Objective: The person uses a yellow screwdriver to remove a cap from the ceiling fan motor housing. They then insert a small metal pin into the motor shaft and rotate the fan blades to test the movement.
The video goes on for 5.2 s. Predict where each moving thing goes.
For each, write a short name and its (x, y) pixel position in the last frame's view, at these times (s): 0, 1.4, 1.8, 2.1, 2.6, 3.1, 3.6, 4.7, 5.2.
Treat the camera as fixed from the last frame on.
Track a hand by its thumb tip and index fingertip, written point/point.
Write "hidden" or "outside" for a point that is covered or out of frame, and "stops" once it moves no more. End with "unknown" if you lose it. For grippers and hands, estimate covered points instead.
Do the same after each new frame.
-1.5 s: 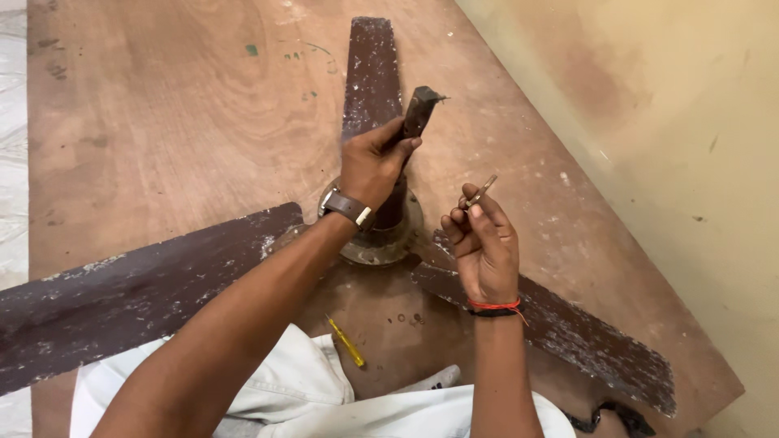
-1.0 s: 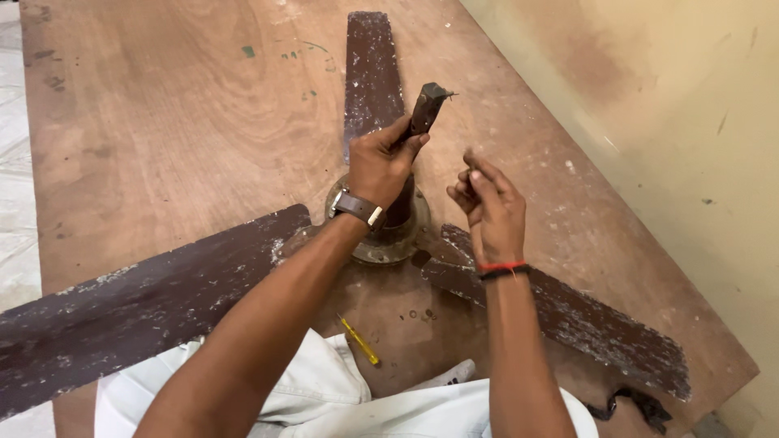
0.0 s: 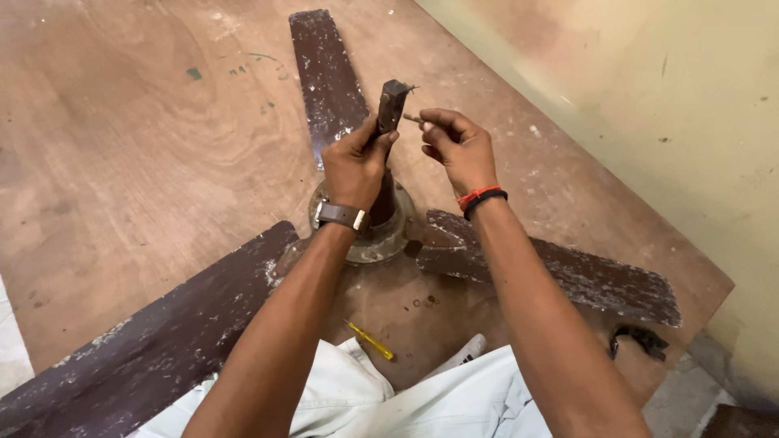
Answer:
metal bolt: (414, 119) (405, 122) (400, 129) (388, 122) (365, 109) stops
left hand: (391, 134)/(382, 110) (393, 131)/(382, 109) (393, 134)/(382, 112) (396, 136)/(377, 111) (397, 130)/(376, 111) (389, 142)/(366, 105) (348, 271)/(341, 258) (334, 293)/(332, 283) (335, 294)/(334, 283)
right hand: (429, 129)/(425, 116) (414, 117)/(410, 106) (412, 126)/(404, 112) (419, 142)/(419, 98) (449, 229)/(447, 225) (431, 268)/(429, 254) (422, 274)/(420, 264) (431, 294)/(429, 281) (419, 294)/(422, 286)

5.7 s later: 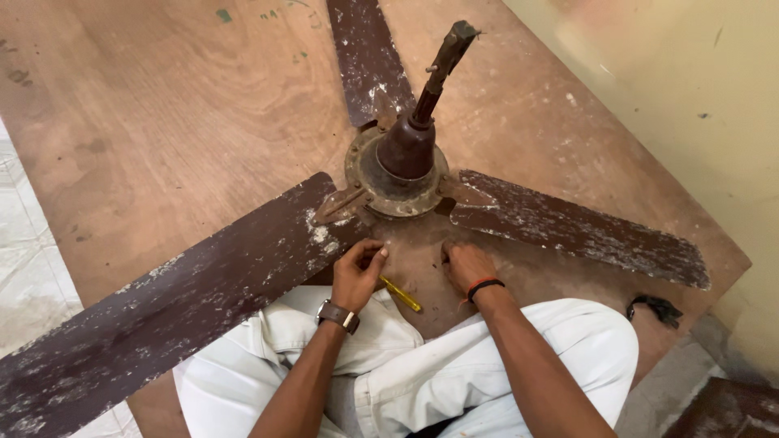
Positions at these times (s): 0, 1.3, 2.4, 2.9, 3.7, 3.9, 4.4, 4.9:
thin metal washer: hidden (390, 262) hidden (422, 80) (427, 77) (428, 77) hidden hidden
left hand: (384, 253)/(382, 244) (379, 256)/(381, 256) (401, 145)/(393, 130) (424, 86)/(416, 69) (431, 85)/(422, 66) (433, 84)/(425, 65) (426, 113)/(416, 95) (414, 242)/(415, 227)
right hand: (450, 262)/(449, 258) (427, 240)/(419, 243) (444, 208)/(435, 197) (437, 213)/(432, 195) (435, 214)/(428, 198) (435, 214)/(428, 198) (437, 211)/(430, 196) (418, 226)/(403, 215)

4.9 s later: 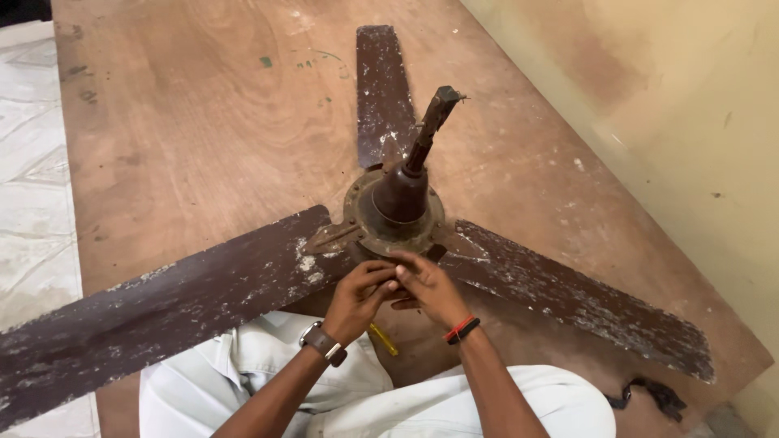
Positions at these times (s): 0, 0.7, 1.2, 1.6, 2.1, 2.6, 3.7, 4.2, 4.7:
left hand: (394, 285)/(398, 270) (369, 299)/(373, 289) (408, 160)/(404, 146) (421, 152)/(420, 137) (422, 153)/(420, 140) (415, 158)/(420, 136) (410, 166)/(402, 129) (419, 160)/(420, 140) (410, 164)/(411, 133)
right hand: (401, 269)/(391, 255) (425, 156)/(444, 137) (427, 151)/(447, 130) (428, 150)/(447, 128) (428, 154)/(445, 130) (428, 155)/(445, 130) (431, 154)/(452, 128) stops

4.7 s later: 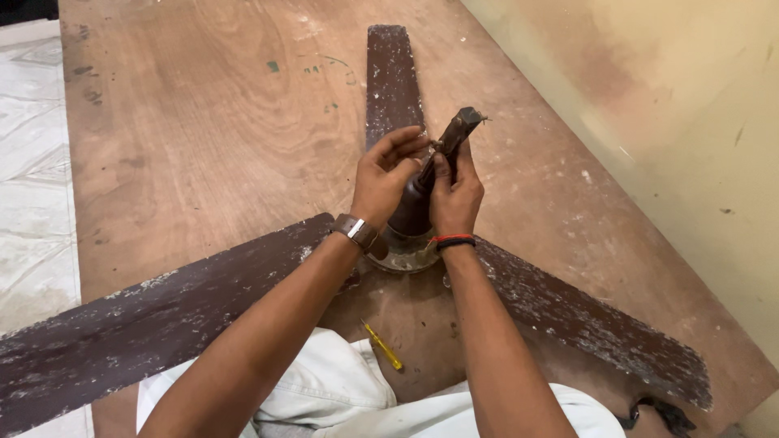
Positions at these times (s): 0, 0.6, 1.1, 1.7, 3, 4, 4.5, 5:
left hand: (415, 162)/(417, 131) (413, 168)/(413, 136) (419, 157)/(421, 121) (419, 158)/(422, 122) (414, 172)/(415, 136) (436, 158)/(424, 136) (429, 161)/(423, 131) (435, 158)/(427, 150)

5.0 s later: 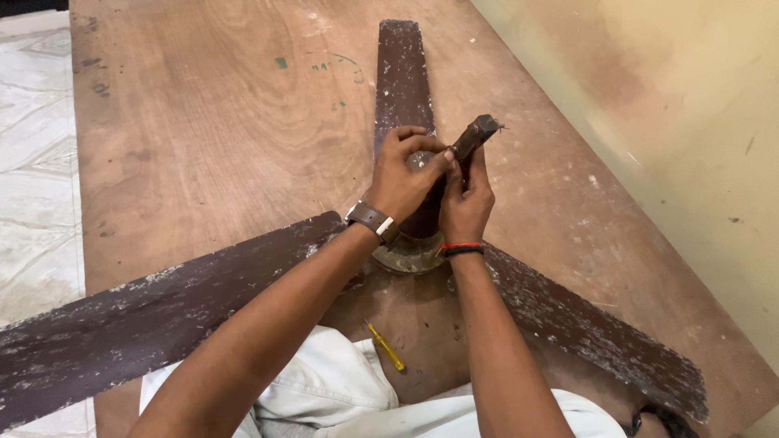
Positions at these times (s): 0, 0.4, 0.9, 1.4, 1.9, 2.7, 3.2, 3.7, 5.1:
left hand: (447, 157)/(439, 149) (434, 166)/(437, 142) (434, 168)/(438, 139) (438, 168)/(440, 135) (445, 166)/(449, 136) (440, 172)/(439, 142) (439, 170)/(440, 139) (448, 171)/(448, 138) (443, 180)/(446, 136)

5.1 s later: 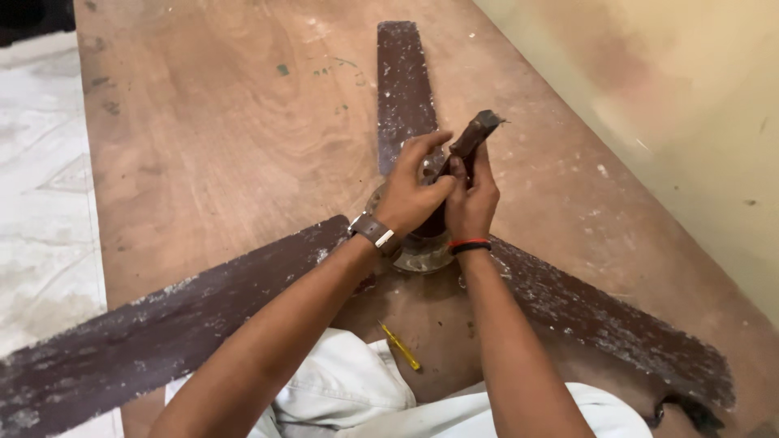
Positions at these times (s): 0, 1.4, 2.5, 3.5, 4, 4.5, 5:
left hand: (445, 178)/(447, 135) (451, 182)/(452, 138) (459, 171)/(460, 129) (463, 173)/(455, 132) (461, 153)/(455, 157) (466, 159)/(458, 152) (457, 158)/(458, 147)

